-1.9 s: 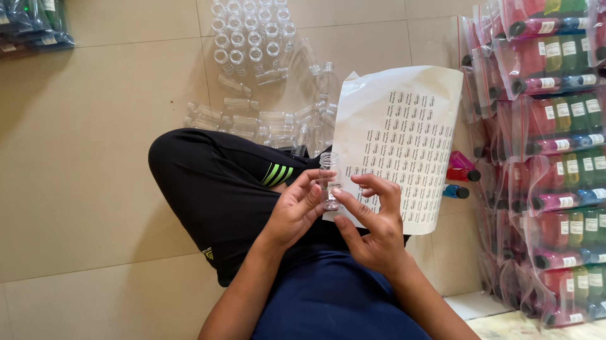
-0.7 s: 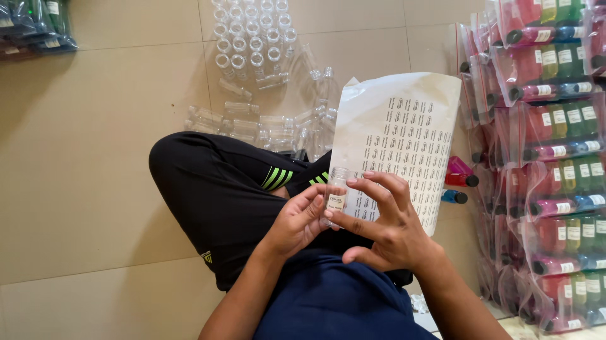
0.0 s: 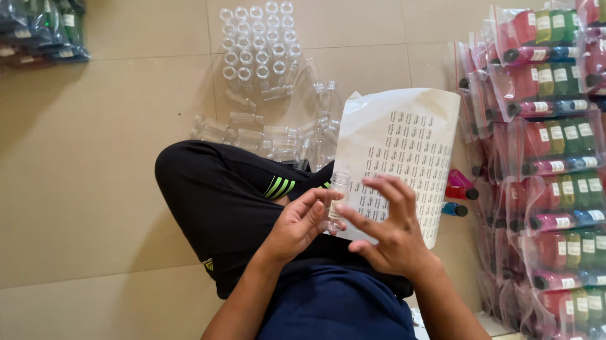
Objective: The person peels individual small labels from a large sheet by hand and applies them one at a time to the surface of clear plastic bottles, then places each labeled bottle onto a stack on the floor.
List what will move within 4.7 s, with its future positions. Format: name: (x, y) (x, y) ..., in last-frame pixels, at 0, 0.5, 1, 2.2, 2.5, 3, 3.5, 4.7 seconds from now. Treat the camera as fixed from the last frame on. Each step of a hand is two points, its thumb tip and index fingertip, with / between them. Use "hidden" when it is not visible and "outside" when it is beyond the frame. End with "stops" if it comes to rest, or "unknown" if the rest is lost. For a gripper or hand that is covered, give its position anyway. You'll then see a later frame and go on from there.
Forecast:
small clear plastic bottle: (337, 202) (341, 208) (321, 71) (300, 74) stops
small clear plastic bottle: (276, 93) (276, 93) (276, 93) (274, 106) (293, 114) (338, 197) (332, 194) (337, 192)
left hand: (322, 203)/(339, 194) (329, 208)/(341, 197) (269, 119)/(271, 117) (276, 108)/(274, 108) (296, 127)/(290, 111) (360, 207)/(348, 194) (355, 210)/(341, 192) (361, 206)/(347, 186)
right hand: (348, 253)/(337, 208) (348, 210)/(347, 174) (320, 69)/(333, 54) (304, 82)/(313, 66) outside/(310, 6) (417, 176)/(418, 171) (367, 208)/(370, 206) (367, 206)/(368, 204)

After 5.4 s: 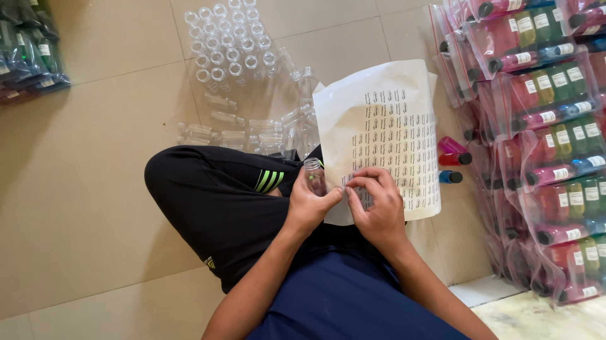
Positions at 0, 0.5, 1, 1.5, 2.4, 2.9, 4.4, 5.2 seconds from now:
small clear plastic bottle: (314, 178) (315, 177) (315, 178) (314, 178) (315, 179) (313, 179) (317, 187) (318, 190)
left hand: (342, 187)/(326, 170) (342, 188)/(327, 169) (344, 188)/(329, 170) (345, 187)/(330, 172) (345, 188)/(330, 172) (341, 188)/(327, 174) (342, 195)/(326, 182) (343, 197)/(328, 185)
right hand: (348, 187)/(349, 185) (348, 187)/(349, 185) (349, 187)/(350, 185) (348, 187)/(349, 186) (348, 187)/(349, 186) (347, 188)/(348, 187) (349, 191)/(349, 192) (354, 194)/(357, 194)

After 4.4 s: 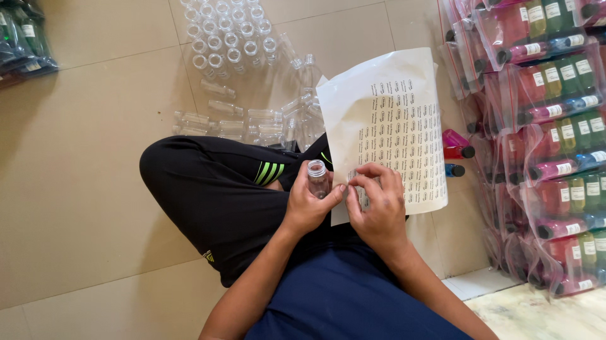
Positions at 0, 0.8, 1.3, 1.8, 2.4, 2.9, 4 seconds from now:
small clear plastic bottle: (318, 179) (319, 183) (320, 182) (323, 188) (318, 188) (319, 189) (323, 192)
right hand: (352, 185)/(352, 185) (357, 188)/(360, 188) (356, 188)/(357, 188) (355, 189)/(358, 191) (356, 190)/(356, 189) (354, 191)/(357, 191) (359, 192)/(362, 193)

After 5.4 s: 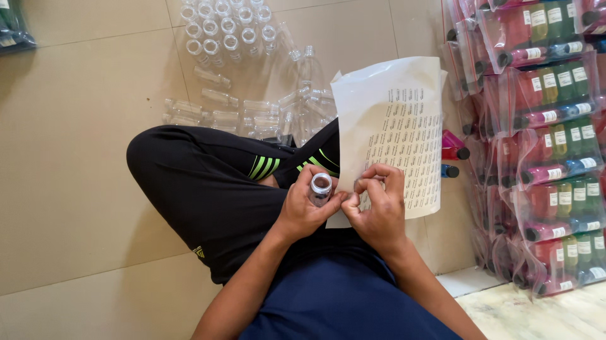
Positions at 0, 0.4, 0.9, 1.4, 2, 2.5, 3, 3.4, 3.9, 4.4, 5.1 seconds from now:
small clear plastic bottle: (320, 189) (319, 189) (325, 193) (319, 190) (321, 181) (321, 174) (317, 172) stops
small white printed label: (358, 182) (358, 182) (358, 182) (358, 182) (358, 182) (358, 182) (358, 182) (358, 182) (358, 182) (358, 182) (347, 177)
left hand: (343, 196)/(327, 182) (344, 196)/(328, 182) (349, 199)/(332, 183) (343, 198)/(328, 183) (345, 194)/(328, 177) (350, 188)/(337, 171) (349, 184)/(334, 170) stops
right hand: (355, 193)/(359, 195) (359, 193)/(361, 192) (360, 194)/(361, 192) (361, 193)/(364, 192) (352, 190)/(353, 184) (352, 188)/(353, 187) (346, 188)/(348, 186) (346, 189)/(349, 186) (345, 187)/(346, 184) stops

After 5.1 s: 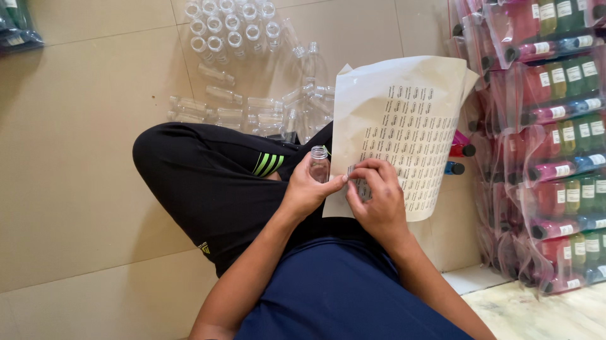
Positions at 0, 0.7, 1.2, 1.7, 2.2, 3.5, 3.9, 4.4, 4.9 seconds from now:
small clear plastic bottle: (319, 165) (317, 169) (304, 167) (279, 162) (281, 147) stops
large white label sheet: (394, 138) (394, 141) (381, 146) stops
small white printed label: (351, 171) (363, 180) (379, 161) (286, 162) (271, 165) (252, 169) stops
left hand: (353, 178)/(336, 164) (343, 178)/(331, 172) (316, 162)/(310, 158) (259, 155)/(283, 137) (269, 146)/(276, 134) (269, 138)/(285, 131) stops
right hand: (351, 181)/(352, 177) (352, 178)/(354, 178) (374, 155)/(373, 154) (315, 144)/(310, 139) (305, 150)/(299, 146) (299, 160)/(291, 148) stops

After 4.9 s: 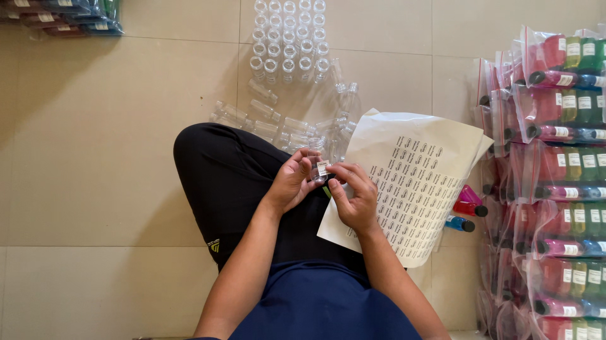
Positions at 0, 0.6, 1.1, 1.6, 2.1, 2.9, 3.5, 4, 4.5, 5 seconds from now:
small clear plastic bottle: (317, 165) (317, 166) (317, 166) (317, 166) (317, 166) (317, 166) (311, 161) (311, 160) (330, 176) (361, 156)
small white printed label: (323, 168) (323, 168) (323, 169) (323, 168) (323, 169) (319, 168) (311, 161) (310, 160) hidden hidden
left hand: (306, 156)/(317, 153) (306, 156)/(317, 154) (306, 156)/(317, 153) (306, 156)/(317, 153) (306, 156)/(317, 153) (305, 155)/(317, 154) (300, 148)/(316, 148) (297, 148)/(314, 147) (326, 178)/(332, 163) (339, 171)/(341, 141)
right hand: (331, 179)/(326, 167) (331, 179)/(326, 166) (331, 180)/(327, 167) (331, 180)/(327, 167) (330, 179)/(326, 167) (316, 186)/(318, 161) (312, 183)/(315, 154) (313, 185)/(316, 157) (330, 182)/(340, 159) (377, 162)/(376, 146)

